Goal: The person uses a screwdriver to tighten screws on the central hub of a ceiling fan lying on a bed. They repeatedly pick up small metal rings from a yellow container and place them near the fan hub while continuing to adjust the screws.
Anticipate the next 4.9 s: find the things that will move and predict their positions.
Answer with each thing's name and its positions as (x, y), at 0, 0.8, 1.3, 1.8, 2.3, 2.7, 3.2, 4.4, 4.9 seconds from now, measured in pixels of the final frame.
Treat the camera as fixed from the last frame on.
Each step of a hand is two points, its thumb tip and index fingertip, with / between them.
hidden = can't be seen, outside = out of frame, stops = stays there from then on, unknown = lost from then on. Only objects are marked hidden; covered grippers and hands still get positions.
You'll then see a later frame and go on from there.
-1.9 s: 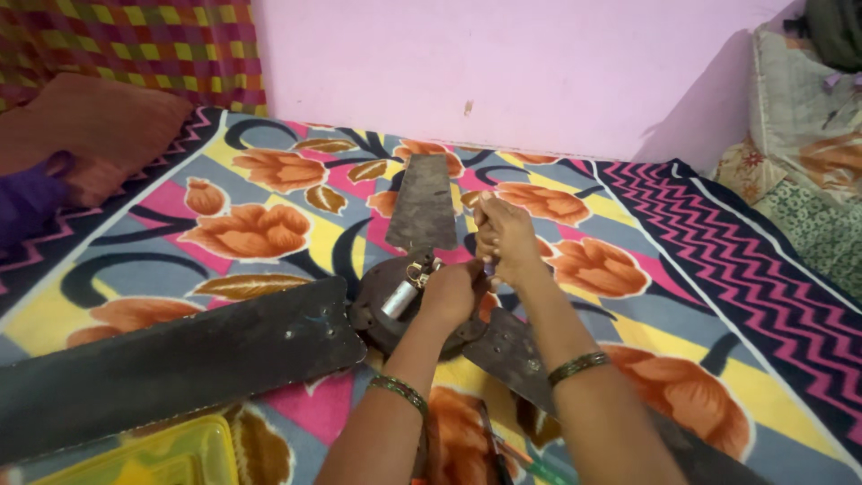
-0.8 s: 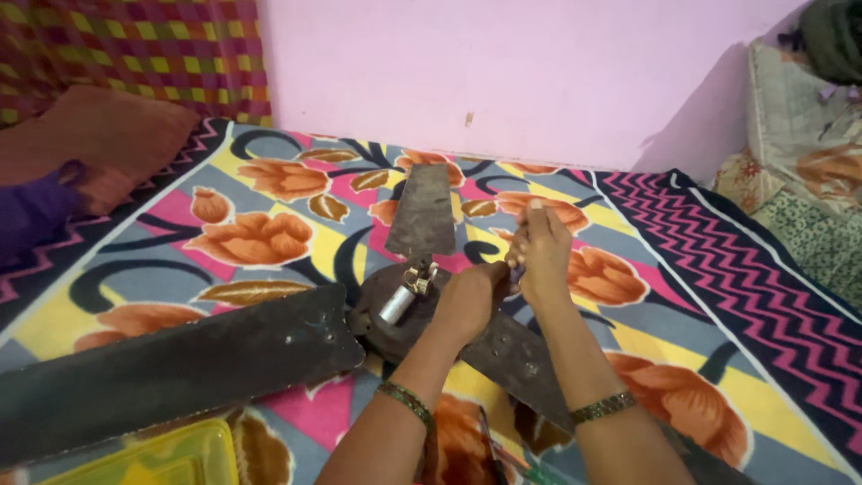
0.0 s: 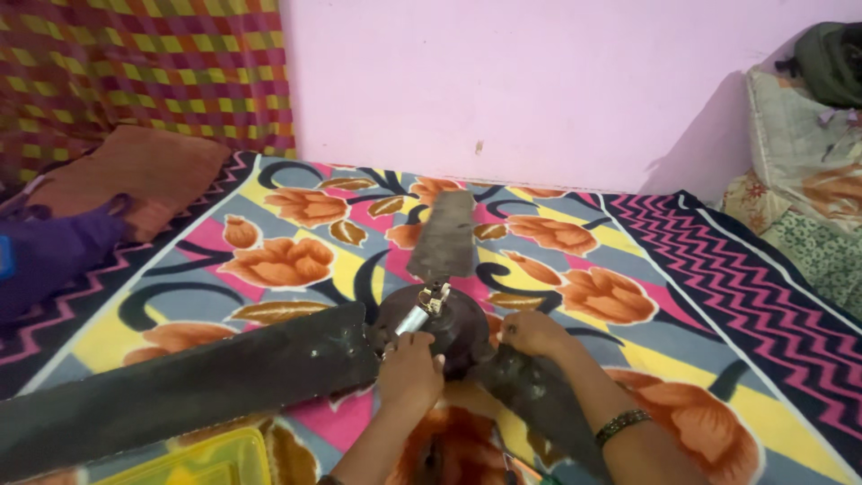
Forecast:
purple-handled screwdriver: hidden (510, 304) (491, 295) (488, 304) (490, 305) (488, 303) hidden hidden hidden
left hand: (441, 359)/(430, 338) (495, 325)/(483, 299) (494, 312)/(489, 290) (497, 319)/(480, 308) (494, 319)/(480, 314) (490, 316)/(484, 310) (485, 318)/(481, 309) (478, 325)/(492, 309) (474, 330)/(470, 320)
right hand: (500, 337)/(504, 335) (501, 235)/(505, 253) (491, 249)/(487, 261) (482, 251)/(479, 264) (485, 248)/(480, 265) (482, 249)/(478, 266) (480, 250)/(475, 267) (480, 248)/(472, 266) (460, 258)/(456, 275)

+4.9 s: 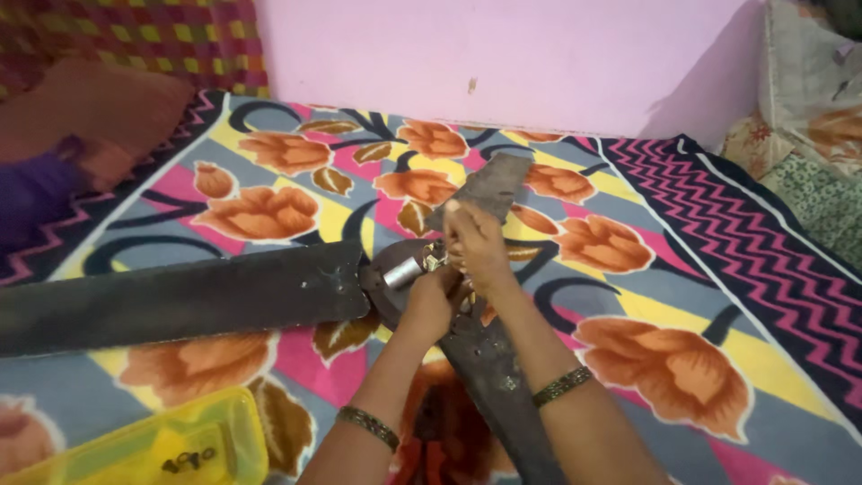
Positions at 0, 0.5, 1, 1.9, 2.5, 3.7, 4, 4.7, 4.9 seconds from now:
purple-handled screwdriver: hidden (391, 262) (399, 333) (389, 374) stops
black-handled screwdriver: hidden hidden hidden (531, 463) (538, 461) (486, 266) (478, 276) stops
left hand: (468, 287)/(464, 277) (422, 285)/(421, 270) (358, 334)/(367, 328) (476, 427)/(480, 409) (528, 482)/(541, 467) (470, 281)/(478, 258) stops
right hand: (454, 212)/(450, 231) (407, 284)/(398, 247) (383, 375)/(369, 358) (516, 409)/(505, 373) (545, 419)/(531, 381) (501, 271)/(500, 239) (487, 262)/(480, 247) stops

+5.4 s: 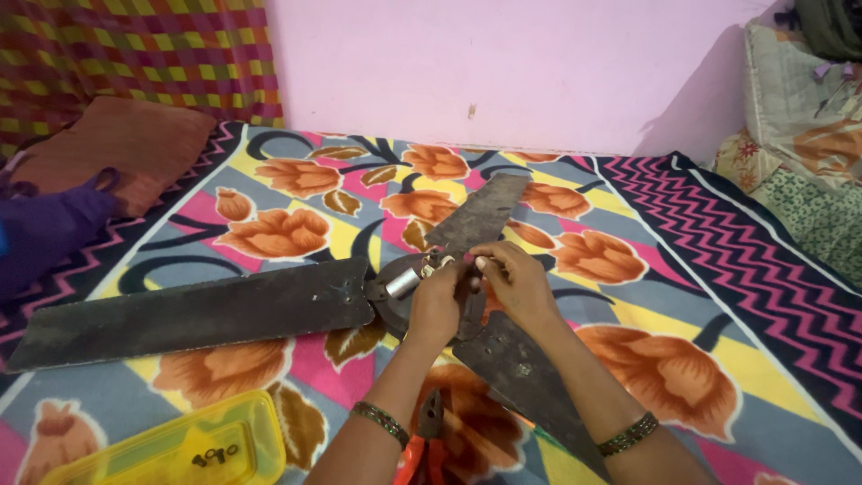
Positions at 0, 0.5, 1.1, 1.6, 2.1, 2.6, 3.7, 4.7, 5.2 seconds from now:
black-handled screwdriver: (474, 280) (472, 282) (479, 299) (485, 296) (493, 281) (484, 289) hidden hidden hidden
left hand: (464, 282)/(473, 268) (465, 285)/(471, 271) (475, 296)/(484, 292) (487, 294)/(479, 290) (484, 293)/(486, 285) (484, 295)/(483, 286) (482, 296)/(480, 295) (477, 292)/(476, 286) (480, 294)/(482, 287)
right hand: (480, 263)/(474, 251) (478, 261)/(473, 254) (478, 233)/(469, 247) (492, 229)/(485, 246) (489, 225)/(482, 234) (492, 225)/(486, 249) (492, 221)/(476, 251) (493, 220)/(479, 245) (496, 226)/(483, 259)

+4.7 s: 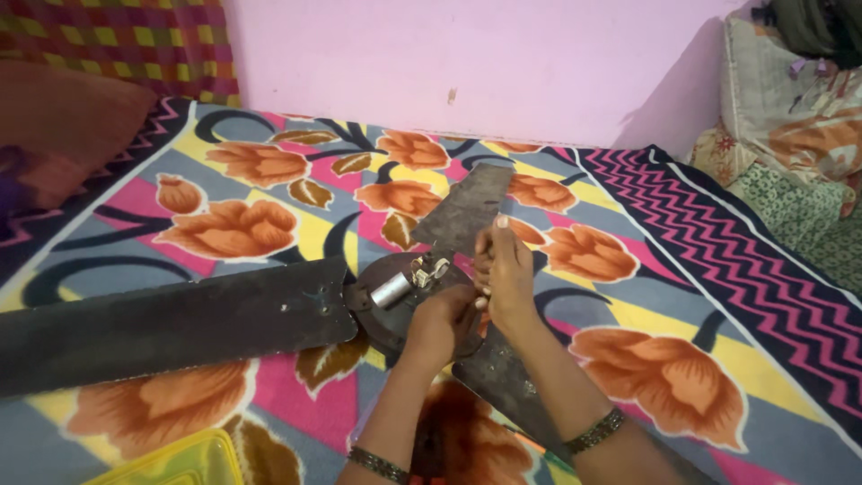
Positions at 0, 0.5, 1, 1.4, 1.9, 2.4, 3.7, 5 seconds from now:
left hand: (479, 302)/(477, 294) (482, 304)/(484, 295) (481, 306)/(480, 300) (480, 304)/(474, 292) (476, 304)/(474, 289) (475, 316)/(474, 316) (474, 308)/(474, 295) (479, 310)/(464, 304)
right hand: (501, 220)/(484, 250) (504, 228)/(487, 265) (484, 227)/(487, 271) (452, 248)/(458, 247) (508, 297)/(471, 274) (480, 317)/(497, 287) (472, 296)/(472, 291) (478, 287)/(481, 273)

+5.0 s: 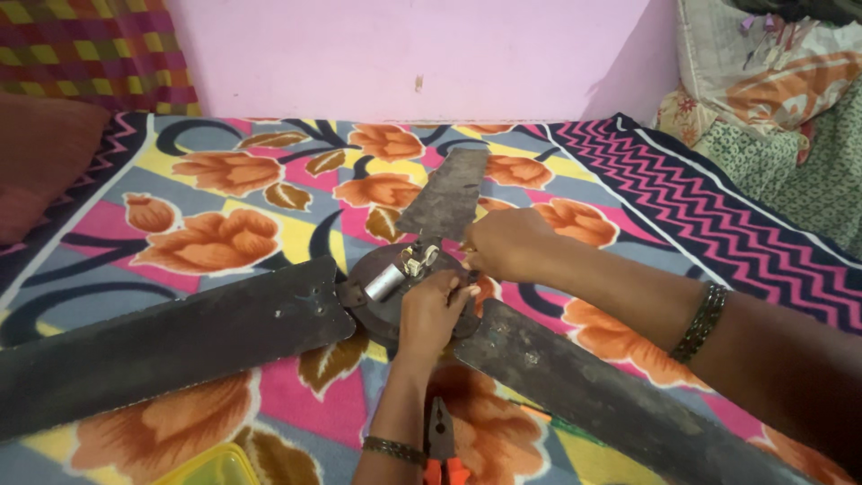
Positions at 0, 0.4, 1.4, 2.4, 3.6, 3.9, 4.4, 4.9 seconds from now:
black-handled screwdriver: hidden hidden (465, 264) (477, 254) (478, 258) (477, 258) (477, 254) (487, 244)
left hand: (475, 289)/(460, 285) (473, 289)/(462, 283) (475, 290)/(462, 279) (474, 291)/(461, 287) (475, 292)/(460, 292) (474, 292)/(462, 289) (473, 290)/(461, 289) (455, 284)/(459, 274)
right hand: (472, 266)/(472, 252) (469, 269)/(472, 257) (473, 276)/(457, 263) (479, 259)/(462, 236) (481, 250)/(488, 235) (485, 245)/(484, 237) (491, 248)/(472, 236) (482, 249)/(476, 253)

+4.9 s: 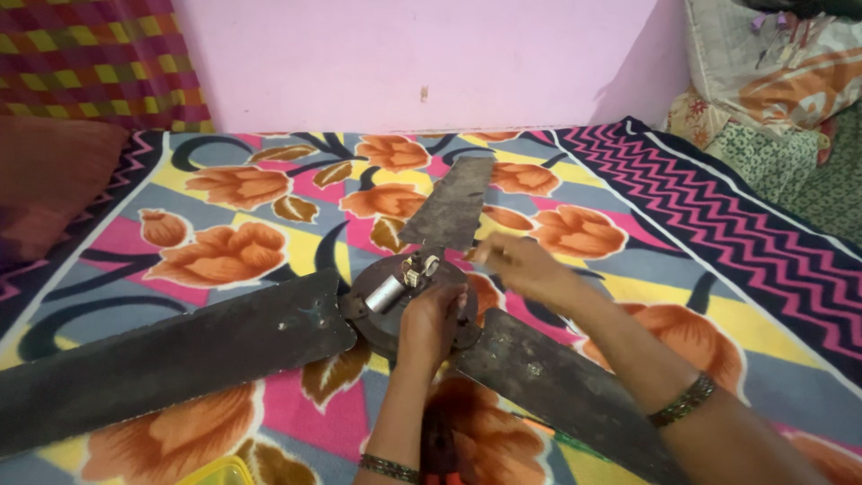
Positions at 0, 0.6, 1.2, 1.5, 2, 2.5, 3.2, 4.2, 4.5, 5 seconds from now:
black-handled screwdriver: (490, 256) (488, 266) (486, 278) (487, 284) (397, 331) (267, 450) outside outside outside outside
small dark screw: hidden hidden (454, 275) (442, 278) (271, 351) outside outside outside outside outside
left hand: (459, 297)/(462, 287) (450, 307)/(461, 284) (464, 275)/(470, 273) (447, 280)/(451, 273) (280, 359)/(279, 342) outside outside outside outside outside
right hand: (484, 262)/(479, 265) (476, 324)/(474, 313) (474, 285)/(473, 271) (462, 298)/(456, 277) (365, 358)/(364, 333) outside/(234, 459) outside outside outside outside

